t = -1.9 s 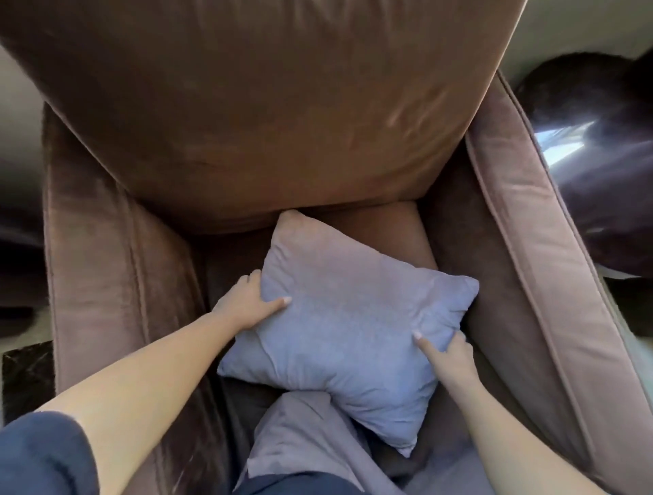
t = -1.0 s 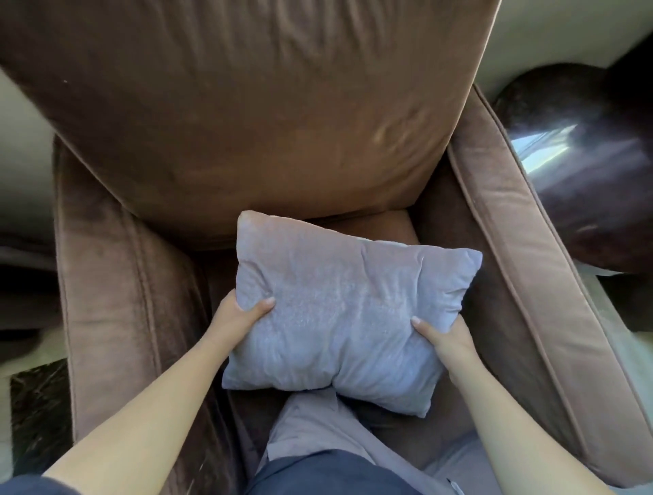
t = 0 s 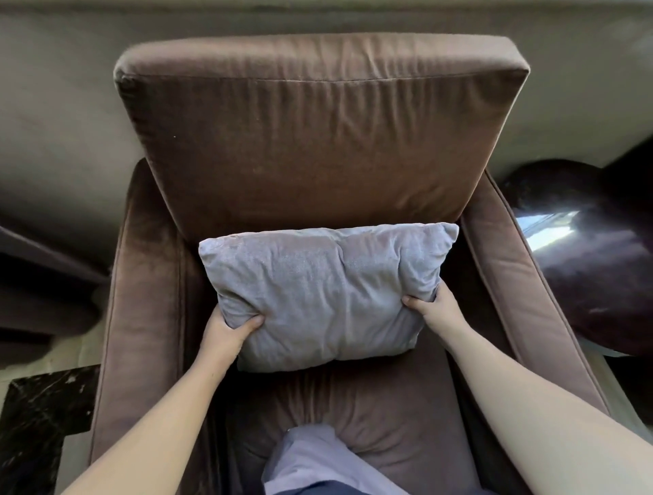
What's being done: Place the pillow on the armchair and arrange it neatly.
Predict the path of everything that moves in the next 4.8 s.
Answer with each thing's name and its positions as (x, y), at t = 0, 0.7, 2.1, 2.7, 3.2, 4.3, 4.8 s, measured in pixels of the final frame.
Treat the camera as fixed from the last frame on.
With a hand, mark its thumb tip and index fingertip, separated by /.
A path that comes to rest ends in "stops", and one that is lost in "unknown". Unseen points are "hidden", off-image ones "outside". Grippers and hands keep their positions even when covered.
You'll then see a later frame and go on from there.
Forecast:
gray velvet pillow: (329, 293) (325, 288) (325, 289) (324, 294) (330, 296) (329, 300) (332, 279)
left hand: (267, 317)/(247, 293) (258, 301)/(231, 283) (254, 241)/(255, 239) (239, 240)/(233, 244) (240, 252)/(233, 259) (252, 228)/(249, 231) (249, 206)/(243, 211)
right hand: (401, 300)/(414, 278) (398, 282)/(414, 265) (400, 226)/(390, 226) (408, 226)/(411, 228) (433, 239)/(434, 245) (401, 220)/(401, 222) (409, 200)/(410, 204)

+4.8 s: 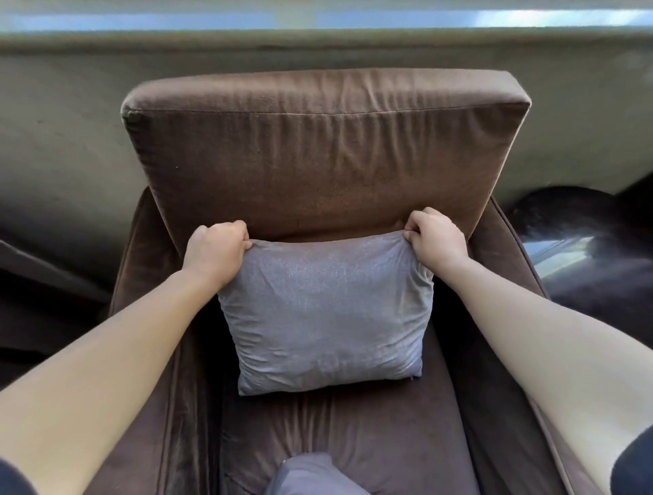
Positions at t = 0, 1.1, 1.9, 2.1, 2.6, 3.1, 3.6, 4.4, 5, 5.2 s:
gray velvet pillow: (329, 311) (323, 304) (298, 316) (299, 311) (311, 303) (317, 301) (322, 303) (325, 310) (326, 321) (326, 321)
left hand: (247, 235)/(242, 240) (254, 232)/(247, 234) (221, 300)/(197, 288) (241, 313)/(220, 305) (270, 352)/(253, 350) (282, 378)/(252, 374) (285, 390)/(256, 373) (271, 370)/(231, 328) (367, 274)/(360, 229) (412, 266)/(411, 237)
right hand: (410, 230)/(411, 234) (399, 229)/(402, 230) (231, 275)/(235, 243) (223, 276)/(236, 247) (236, 259)/(248, 244) (236, 255)/(247, 242) (240, 255)/(249, 242) (252, 284)/(251, 250) (387, 252)/(393, 207) (411, 259)/(423, 215)

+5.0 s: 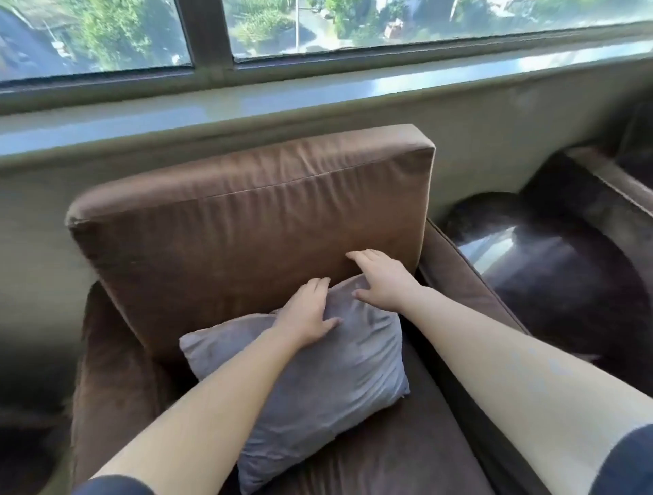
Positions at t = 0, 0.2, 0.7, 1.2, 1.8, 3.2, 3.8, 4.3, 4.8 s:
gray velvet pillow: (311, 373) (311, 373) (328, 355) (314, 349) (315, 346) (343, 352) (317, 367) stops
left hand: (341, 317)/(325, 276) (378, 298)/(370, 271) (386, 283)/(369, 283) (374, 272)/(357, 278) (374, 270)/(361, 276) (389, 281)/(373, 285) (295, 348)/(275, 315) (220, 358)/(201, 343) (190, 352)/(190, 348)
right hand: (354, 292)/(349, 251) (377, 293)/(376, 250) (390, 311)/(393, 296) (379, 350)/(384, 350) (382, 377)/(395, 375) (401, 358)/(411, 322) (305, 337)/(295, 297) (362, 306)/(366, 282) (390, 274)/(387, 277)

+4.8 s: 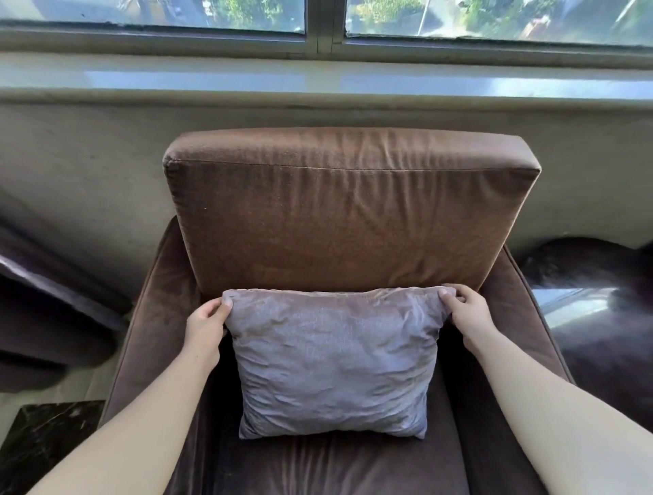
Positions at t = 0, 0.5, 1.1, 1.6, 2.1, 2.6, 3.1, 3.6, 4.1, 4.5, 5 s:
gray velvet pillow: (335, 359) (339, 370) (344, 393) (332, 408) (344, 353) (343, 346) (338, 351) (318, 351) (311, 348) (311, 345) (317, 341)
left hand: (230, 301)/(231, 297) (234, 312)/(239, 315) (192, 328)/(204, 337) (210, 337)/(216, 337) (224, 285)/(228, 282) (229, 278)/(230, 276) (228, 278)/(232, 285) (220, 392)/(229, 394) (246, 413)/(248, 408) (244, 439)/(246, 441) (252, 461)/(251, 462)
right hand: (440, 293)/(437, 295) (465, 306)/(460, 321) (508, 327)/(505, 352) (458, 328)/(451, 344) (473, 282)/(470, 294) (467, 271)/(460, 279) (458, 274)/(460, 277) (281, 279)/(285, 266) (232, 285)/(246, 286) (235, 274)/(246, 277) (235, 277)/(244, 281)

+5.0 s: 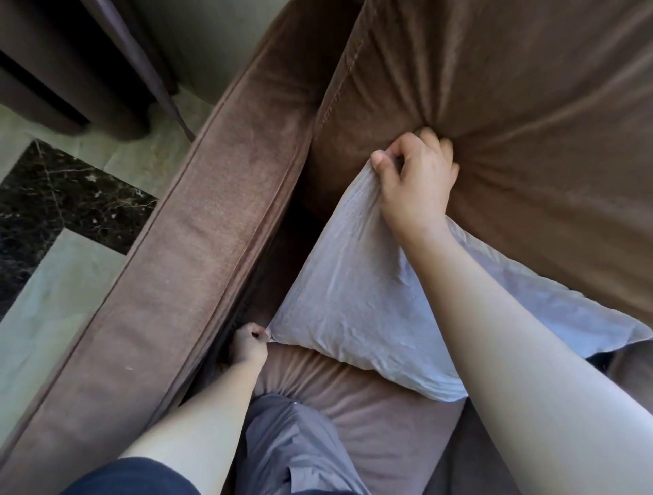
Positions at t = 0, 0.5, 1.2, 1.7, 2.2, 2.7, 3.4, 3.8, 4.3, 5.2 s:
gray velvet pillow: (416, 286) (426, 299) (469, 347) (473, 358) (439, 311) (443, 307) (443, 311) (420, 321) stops
left hand: (265, 335)/(266, 338) (288, 298)/(282, 295) (590, 314)/(602, 275) (638, 356)/(635, 327) (618, 321)/(618, 311) (617, 311)/(609, 301) (612, 312)/(608, 301) (636, 343)/(642, 323) (439, 321)/(465, 252) (393, 292)/(441, 218)
right hand: (378, 150)/(387, 163) (375, 184)/(384, 172) (593, 323)/(631, 294) (604, 389)/(613, 373) (450, 397)/(450, 393) (426, 414)/(428, 418) (424, 413)/(424, 415) (516, 418)/(523, 412) (442, 339)/(497, 276) (523, 391)/(583, 337)

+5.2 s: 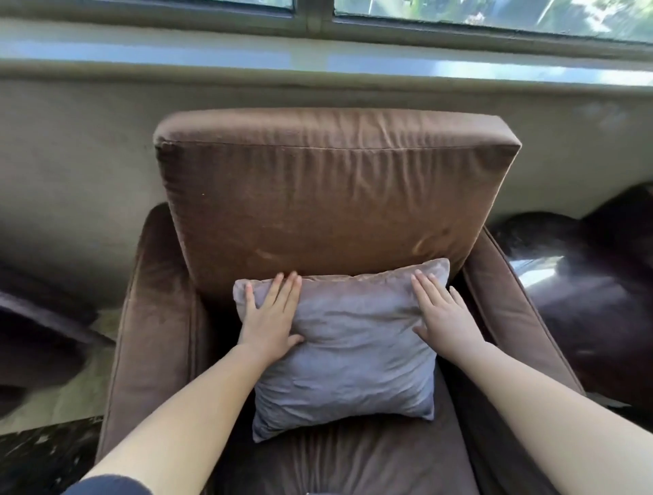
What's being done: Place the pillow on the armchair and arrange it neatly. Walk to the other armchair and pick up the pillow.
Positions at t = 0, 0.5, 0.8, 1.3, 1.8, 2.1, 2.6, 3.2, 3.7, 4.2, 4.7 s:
left hand: (303, 339)/(293, 278) (347, 375)/(327, 314) outside/(367, 422) unknown
right hand: (420, 339)/(417, 284) (404, 376)/(413, 326) (478, 494)/(481, 425) outside unknown

